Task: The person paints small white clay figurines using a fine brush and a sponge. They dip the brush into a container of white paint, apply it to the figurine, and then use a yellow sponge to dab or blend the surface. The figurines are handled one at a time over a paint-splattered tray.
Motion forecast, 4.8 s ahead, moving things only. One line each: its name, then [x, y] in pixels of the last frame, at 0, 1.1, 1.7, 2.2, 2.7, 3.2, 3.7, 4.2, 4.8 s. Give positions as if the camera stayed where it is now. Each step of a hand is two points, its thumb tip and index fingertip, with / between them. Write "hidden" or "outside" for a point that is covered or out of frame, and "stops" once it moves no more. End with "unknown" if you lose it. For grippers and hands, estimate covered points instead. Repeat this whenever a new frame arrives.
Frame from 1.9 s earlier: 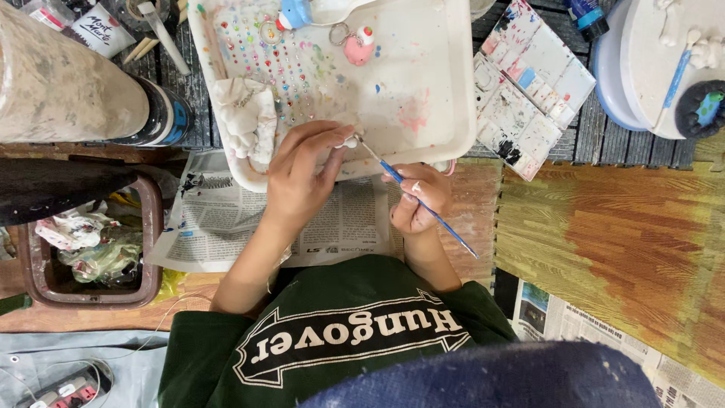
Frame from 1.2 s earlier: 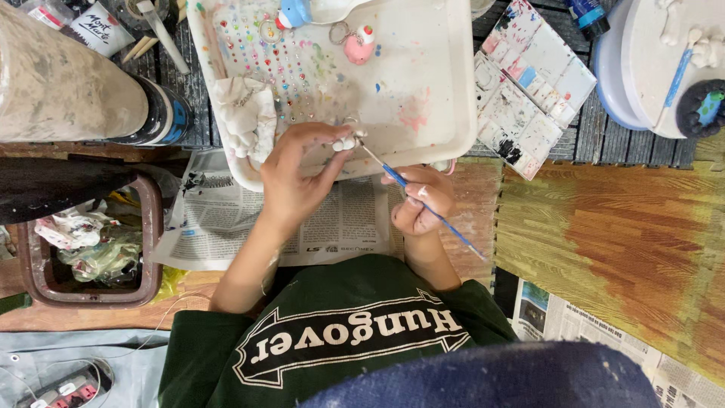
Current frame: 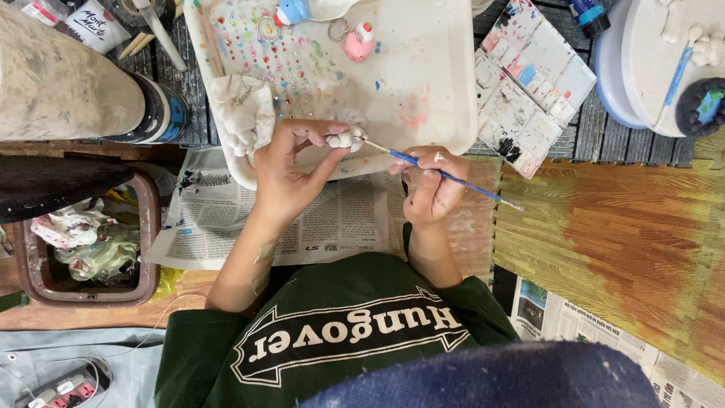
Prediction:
fine blue paintbrush: [436, 172] [456, 169] [455, 185] [450, 177] [441, 192] [421, 202] [428, 188] [419, 206] [445, 179]
left hand: [342, 148]/[317, 138] [342, 150]/[322, 151] [345, 156]/[325, 151] [336, 149]/[302, 138] [338, 150]/[304, 139] [342, 150]/[310, 143] [340, 150]/[304, 142] stops
right hand: [431, 170]/[430, 161] [462, 169]/[456, 159] [448, 182]/[444, 172] [449, 177]/[446, 167] [429, 188]/[431, 179] [406, 186]/[410, 179] [421, 179]/[420, 171] [409, 192]/[405, 184] [446, 175]/[443, 164]

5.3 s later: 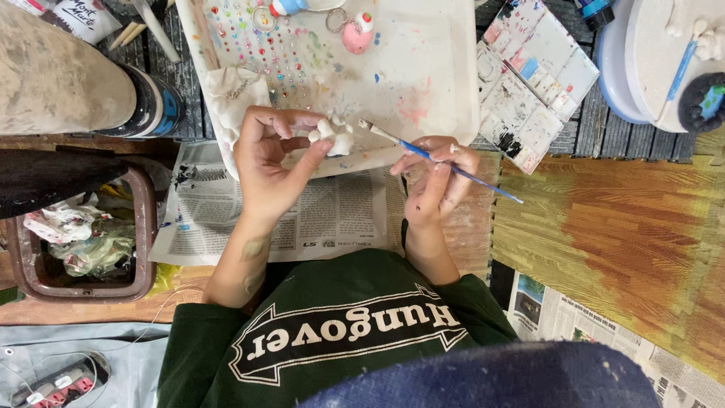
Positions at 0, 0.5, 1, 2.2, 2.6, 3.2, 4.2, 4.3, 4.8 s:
small white clay figurine: [333, 137] [330, 133] [300, 131] [299, 135] [290, 124] [309, 127] [303, 129] [305, 129] [353, 128]
fine blue paintbrush: [439, 161] [439, 145] outside hidden hidden hidden hidden hidden hidden
left hand: [326, 142]/[287, 131] [322, 139]/[282, 132] [296, 137]/[262, 131] [291, 139]/[253, 131] [281, 135]/[243, 126] [299, 140]/[262, 124] [294, 140]/[260, 124] [296, 139]/[260, 125] [360, 142]/[348, 119]
right hand: [445, 161]/[440, 150] [442, 155]/[443, 142] [407, 8]/outside unknown

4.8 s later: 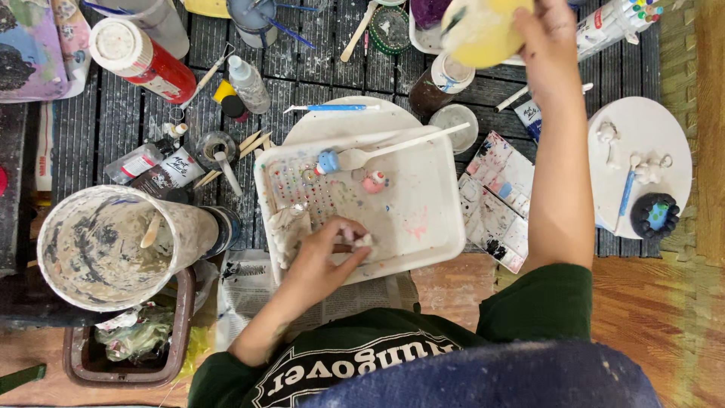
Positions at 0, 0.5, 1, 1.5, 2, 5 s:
small white clay figurine: [361, 243] [341, 228] [341, 227] stops
round yellow sponge: [486, 29] [399, 127] [390, 158] [368, 177] [338, 173] hidden
left hand: [367, 251]/[358, 235] [342, 231]/[334, 220] [343, 215]/[334, 193] [326, 217]/[321, 203] [231, 284]/[224, 262] [340, 238]/[337, 219]
right hand: [520, 12]/outside [423, 119]/[420, 102] [415, 151]/[413, 129] [393, 167]/[388, 148] [358, 158]/[354, 144] unknown

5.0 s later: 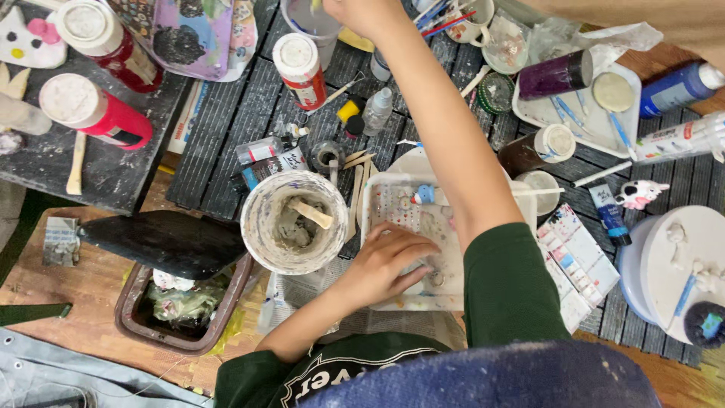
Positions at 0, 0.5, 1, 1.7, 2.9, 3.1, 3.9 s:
small white clay figurine: [421, 256] [421, 256] [421, 256] [421, 256] [452, 272] [450, 271] [444, 270]
round yellow sponge: hidden hidden [414, 66] [498, 285] [477, 306] [472, 306] [473, 310]
left hand: [428, 270]/[433, 253] [424, 267]/[427, 250] [411, 267]/[416, 244] [423, 274]/[419, 240] [447, 285]/[446, 265] [445, 284]/[442, 267] [437, 279]/[437, 271]

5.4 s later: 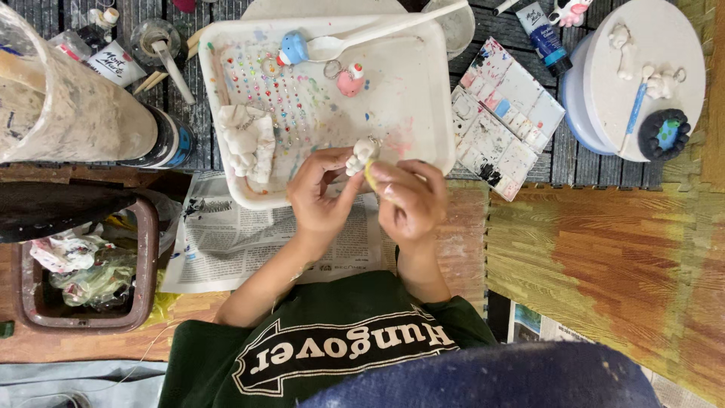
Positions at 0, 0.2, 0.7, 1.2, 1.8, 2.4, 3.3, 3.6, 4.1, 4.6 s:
round yellow sponge: [372, 175] [405, 179] [399, 184] [407, 180] [402, 180] [394, 183] [391, 193] [389, 195] [389, 193] [385, 200]
right hand: [387, 172]/[392, 180] [398, 174]/[405, 179] [397, 179]/[405, 179] [400, 170]/[401, 169] [404, 171]/[397, 170] [391, 169]/[389, 172] [381, 186]/[385, 181] [383, 185]/[385, 185] [387, 181]/[390, 190] [386, 187]/[397, 191]

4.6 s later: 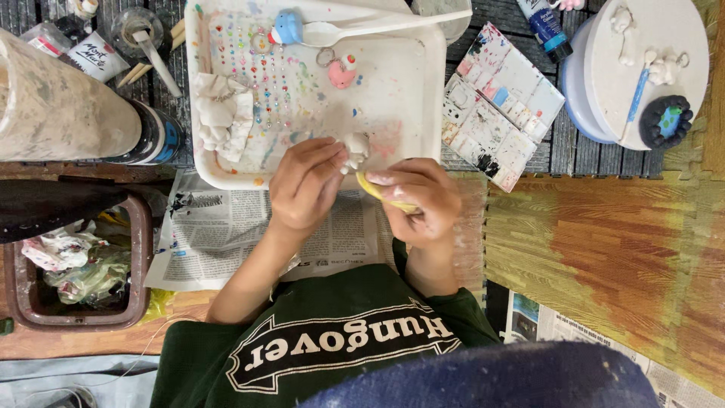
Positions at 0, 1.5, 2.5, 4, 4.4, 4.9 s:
round yellow sponge: [383, 193] [388, 186] [386, 183] [385, 186] [398, 187] [396, 184]
left hand: [346, 161]/[338, 155] [335, 169]/[335, 159] [350, 166]/[344, 155] [351, 166]/[354, 145] [354, 171]/[348, 141] [356, 170]/[345, 140]

